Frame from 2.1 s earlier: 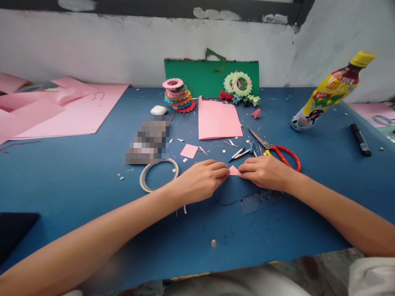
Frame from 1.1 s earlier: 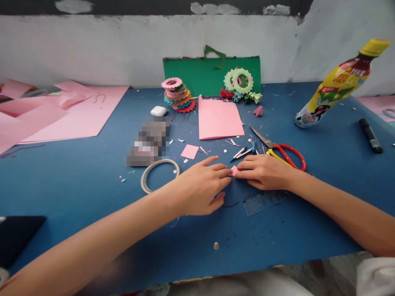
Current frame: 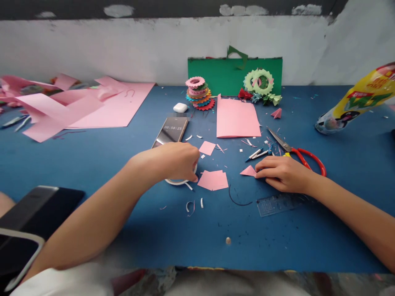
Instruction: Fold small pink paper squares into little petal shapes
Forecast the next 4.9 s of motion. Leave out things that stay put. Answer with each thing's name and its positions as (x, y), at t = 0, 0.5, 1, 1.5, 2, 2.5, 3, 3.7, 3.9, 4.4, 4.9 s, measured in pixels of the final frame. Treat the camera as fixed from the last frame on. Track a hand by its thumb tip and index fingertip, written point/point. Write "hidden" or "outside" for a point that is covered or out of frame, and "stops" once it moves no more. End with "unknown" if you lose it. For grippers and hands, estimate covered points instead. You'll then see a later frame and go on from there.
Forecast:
white tape roll: (178, 173) (204, 148) stops
left hand: (192, 174)/(187, 172) (199, 158)/(204, 161) (201, 210)/(201, 206) (210, 199)/(201, 197) (247, 189)/(250, 179) (239, 183)/(247, 181) (245, 178)/(250, 172) (245, 178)/(251, 175) (242, 173)/(247, 170) (242, 169)/(244, 167) (244, 180)/(240, 172)
right hand: (265, 177)/(257, 180) (265, 177)/(256, 180) (266, 175)/(256, 180) (266, 174)/(257, 179) (261, 181)/(253, 178) (264, 179)/(264, 183) (257, 175)/(251, 171) (254, 183)/(248, 181) (255, 180)/(247, 178) (255, 170)/(249, 170) (254, 169)/(249, 166)

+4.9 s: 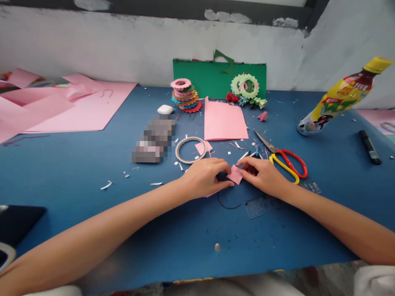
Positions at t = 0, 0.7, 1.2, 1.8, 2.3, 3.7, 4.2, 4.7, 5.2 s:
small pink paper square: (235, 174) (238, 178) (237, 178) (237, 177) (233, 183) (236, 177) stops
left hand: (232, 182)/(228, 175) (229, 178)/(229, 179) (231, 181)/(231, 182) (232, 179)/(236, 177) (232, 178)/(237, 177) (231, 178)/(235, 181) (231, 179)/(233, 176) (227, 180)/(231, 180) (229, 180)/(234, 182)
right hand: (242, 172)/(236, 169) (250, 182)/(243, 182) (247, 180)/(242, 183) (245, 182)/(241, 183) (245, 181)/(238, 184) (244, 178)/(237, 180) (242, 178)/(235, 181) (247, 177)/(243, 180) (248, 179)/(240, 181)

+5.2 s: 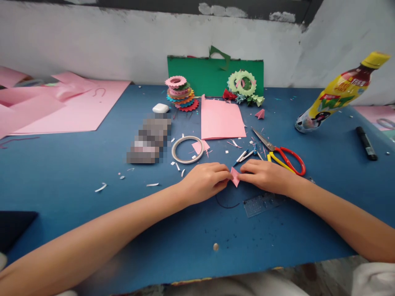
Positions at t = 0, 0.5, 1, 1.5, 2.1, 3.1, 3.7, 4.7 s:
small pink paper square: (235, 177) (235, 177) (235, 177) (234, 167) (234, 167) (235, 179) stops
left hand: (227, 179)/(232, 181) (229, 180)/(235, 181) (230, 179)/(232, 176) (233, 174)/(232, 169) (235, 174)/(230, 162) (238, 177)/(237, 178) (232, 183)/(231, 180) (221, 177)/(223, 178)
right hand: (246, 178)/(238, 180) (243, 179)/(233, 177) (237, 175)/(233, 167) (238, 175)/(237, 163) (238, 169)/(240, 160) (241, 179)/(235, 177) (241, 177)/(240, 180) (239, 182)/(245, 184)

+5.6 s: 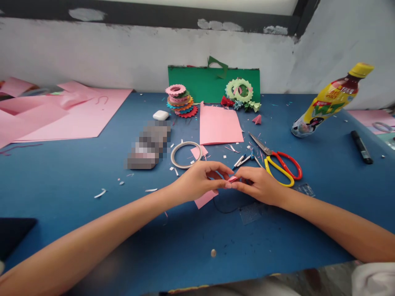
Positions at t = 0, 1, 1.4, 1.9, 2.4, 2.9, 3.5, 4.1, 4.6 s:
small pink paper square: (233, 179) (231, 177) (220, 157) stops
small pink paper square: (206, 197) (206, 197) (206, 197) (205, 195) (220, 188) (229, 182) stops
left hand: (232, 184)/(234, 177) (230, 176)/(232, 175) (213, 163)/(217, 153) (199, 190)/(207, 186) (220, 188)/(212, 191) (224, 178)/(226, 177) (216, 180)/(226, 185) (216, 183)/(224, 187) (222, 189)/(220, 189)
right hand: (233, 186)/(231, 183) (235, 182)/(232, 179) (239, 177)/(235, 176) (238, 179)/(234, 178) (232, 188)/(230, 181) (237, 178)/(230, 177) (238, 186)/(228, 184) stops

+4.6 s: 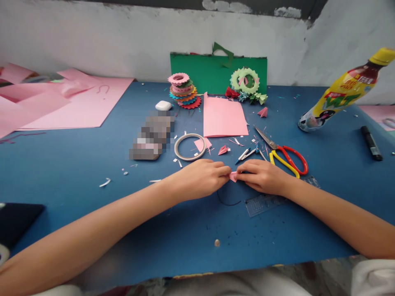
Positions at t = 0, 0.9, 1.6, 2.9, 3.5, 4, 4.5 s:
small pink paper square: (233, 176) (234, 178) (233, 176) (235, 181) (235, 175) (238, 184) (239, 169)
left hand: (226, 182)/(224, 181) (230, 188)/(226, 185) (232, 178)/(227, 176) (232, 180)/(233, 180) (227, 169)/(228, 168) (235, 185)/(234, 187) (231, 170)/(232, 171)
right hand: (242, 179)/(234, 179) (243, 181)/(233, 179) (237, 177)/(234, 168) (238, 180)/(239, 182) (243, 175)/(245, 179) (242, 183)/(241, 187) (243, 174)/(238, 173)

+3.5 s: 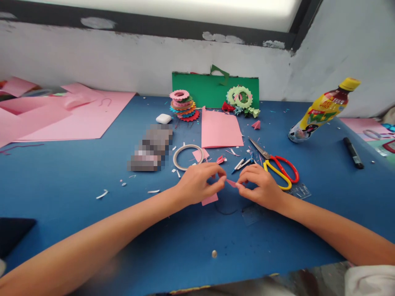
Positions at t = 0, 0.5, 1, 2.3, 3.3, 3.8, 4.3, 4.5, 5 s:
small pink paper square: (232, 183) (235, 192) (235, 178) (236, 177) (233, 185) stops
left hand: (224, 178)/(225, 177) (232, 193)/(231, 195) (228, 179)/(230, 180) (231, 184)/(236, 174) (228, 181)/(231, 180) (223, 184)/(226, 183) (221, 184)/(230, 188) (221, 187)/(229, 190) (222, 192)/(229, 191)
right hand: (239, 183)/(241, 187) (239, 191)/(238, 195) (240, 183)/(235, 181) (235, 184)/(232, 186) (237, 190)/(243, 197) (238, 184)/(235, 181) (240, 191)/(233, 191) stops

